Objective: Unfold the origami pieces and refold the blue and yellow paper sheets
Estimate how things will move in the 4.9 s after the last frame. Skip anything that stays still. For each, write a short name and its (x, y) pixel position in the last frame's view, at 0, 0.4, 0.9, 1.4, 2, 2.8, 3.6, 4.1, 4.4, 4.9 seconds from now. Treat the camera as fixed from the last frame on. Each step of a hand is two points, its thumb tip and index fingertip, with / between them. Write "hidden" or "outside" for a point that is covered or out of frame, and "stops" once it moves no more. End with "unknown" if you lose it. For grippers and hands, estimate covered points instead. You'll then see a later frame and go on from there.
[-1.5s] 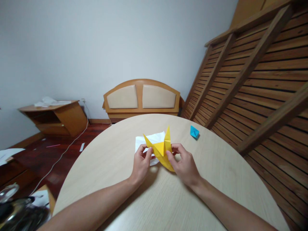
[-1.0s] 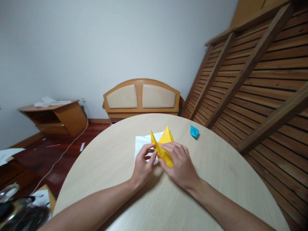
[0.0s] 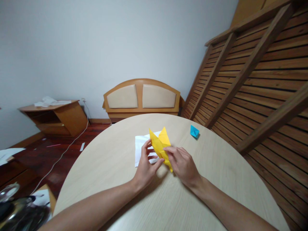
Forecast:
yellow origami paper: (161, 147) (161, 146) (161, 147) (162, 143) (156, 145) (155, 152) (159, 145) (160, 142) (162, 134) (153, 139)
left hand: (163, 158)/(152, 141) (158, 155)/(152, 140) (157, 154)/(154, 146) (159, 156)/(156, 147) (151, 146)/(150, 139) (155, 148)/(153, 146) (142, 139)/(143, 137) (144, 138)/(144, 133) (144, 136)/(139, 126) (140, 140)/(136, 138)
right hand: (168, 153)/(163, 151) (167, 154)/(162, 153) (169, 153)/(164, 151) (164, 154)/(164, 144) (167, 157)/(163, 157) (164, 159)/(162, 161) (178, 145)/(173, 141) (181, 140)/(180, 142) (187, 135)/(186, 136) (174, 142)/(174, 138)

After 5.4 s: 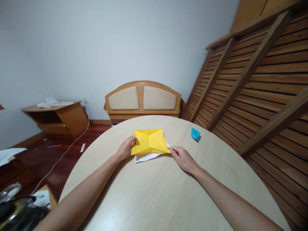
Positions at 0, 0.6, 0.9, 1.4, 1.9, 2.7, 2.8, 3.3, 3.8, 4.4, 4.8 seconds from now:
yellow origami paper: (150, 142) (154, 144) (156, 144) (161, 150) (172, 165) (169, 172) stops
blue origami paper: (195, 134) (195, 134) (195, 134) (195, 134) (195, 134) (195, 134) (197, 134) (159, 148) (159, 152) (162, 156) (162, 157)
white paper sheet: (146, 157) (152, 160) (154, 159) (159, 167) (161, 188) (170, 186) stops
left hand: (138, 147)/(137, 145) (139, 152)/(145, 152) (139, 153)/(148, 151) (141, 159)/(152, 157) (151, 174)/(164, 173) (161, 174)/(164, 171) (161, 168)/(165, 165) (156, 146)/(150, 137) (158, 151)/(158, 147) (161, 155)/(160, 149) (162, 153)/(162, 155)
right hand: (170, 150)/(166, 150) (171, 152)/(170, 149) (172, 150)/(171, 151) (178, 155)/(183, 161) (167, 178)/(162, 158) (196, 143)/(197, 138) (197, 142)/(197, 138) (173, 154)/(167, 150) (166, 155)/(164, 154) (167, 156)/(165, 155) (166, 160)/(164, 161)

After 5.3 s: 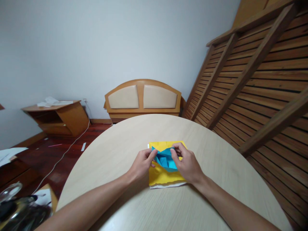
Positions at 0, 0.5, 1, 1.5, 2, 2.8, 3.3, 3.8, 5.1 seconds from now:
blue origami paper: (166, 158) (166, 162) (161, 151) (161, 149) (160, 149) (163, 149) (161, 153) (160, 148) (165, 163)
left hand: (159, 150)/(160, 159) (162, 154)/(161, 162) (156, 147)/(158, 157) (156, 147)/(157, 157) (156, 146)/(156, 157) (157, 148)/(160, 157) (156, 147)/(155, 156) (153, 146)/(155, 152) (159, 154)/(165, 150)
right hand: (171, 149)/(170, 150) (171, 152)/(169, 150) (163, 160)/(161, 158) (162, 158)/(162, 156) (165, 158)/(160, 157) (167, 154)/(165, 154) (168, 168)/(161, 169) (167, 159)/(161, 158) (167, 161)/(161, 157)

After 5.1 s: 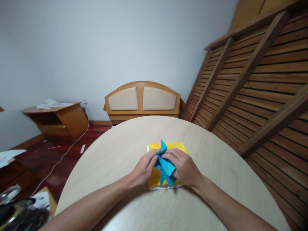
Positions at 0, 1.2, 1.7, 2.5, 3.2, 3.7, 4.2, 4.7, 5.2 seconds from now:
blue origami paper: (165, 164) (161, 160) (165, 160) (163, 162) (161, 164) (159, 162) (162, 160) (164, 159) (165, 157)
left hand: (159, 155)/(165, 152) (154, 148)/(158, 155) (162, 158)/(157, 141) (160, 154)/(163, 148) (158, 152)/(161, 155) (157, 153)/(159, 157) (156, 150)/(160, 149) (157, 150)/(161, 156) (158, 151)/(162, 153)
right hand: (167, 162)/(161, 158) (164, 160)/(160, 157) (167, 155)/(161, 152) (168, 163)/(159, 160) (166, 152)/(166, 152) (165, 154)/(163, 153) (164, 161)/(158, 157) (168, 163)/(161, 158) (170, 157)/(165, 154)

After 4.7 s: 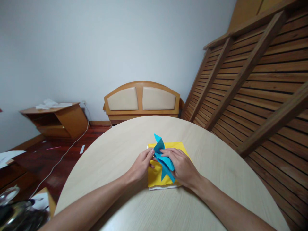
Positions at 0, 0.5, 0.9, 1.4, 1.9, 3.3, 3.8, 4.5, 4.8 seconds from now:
blue origami paper: (163, 159) (164, 157) (167, 160) (166, 156) (163, 155) (157, 142) (168, 157) (168, 160) (167, 162)
left hand: (157, 149)/(160, 155) (157, 151)/(162, 152) (159, 156)/(162, 155) (161, 159)/(164, 156) (156, 153)/(158, 157) (146, 139)/(149, 146) (156, 152)/(156, 151) (157, 161)/(161, 146) (163, 167)/(167, 156)
right hand: (167, 163)/(160, 158) (169, 156)/(164, 154) (164, 157)/(164, 158) (164, 155)/(166, 159) (170, 145)/(171, 148) (176, 157)/(170, 157) (187, 171)/(188, 172) (162, 177)/(160, 158) (172, 175)/(169, 156)

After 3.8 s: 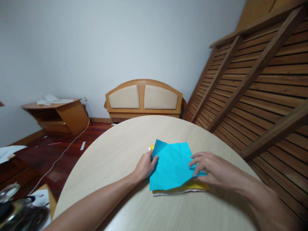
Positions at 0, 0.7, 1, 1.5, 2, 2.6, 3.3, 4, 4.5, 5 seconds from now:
yellow origami paper: (189, 185) (189, 185) (189, 185) (180, 184) (130, 142) (123, 146) stops
blue origami paper: (174, 164) (173, 167) (171, 169) (160, 166) (116, 136) stops
white paper sheet: (177, 192) (177, 192) (177, 192) (161, 194) (124, 163) (106, 148) stops
left hand: (159, 156)/(159, 155) (160, 165)/(165, 149) (166, 172)/(170, 160) (160, 168)/(158, 166) (130, 144)/(125, 138) (160, 155)/(160, 146) stops
right hand: (192, 179)/(193, 179) (165, 182)/(162, 162) (176, 180)/(172, 160) (181, 183)/(175, 164) (148, 170)/(144, 157) (167, 153)/(166, 146) unknown

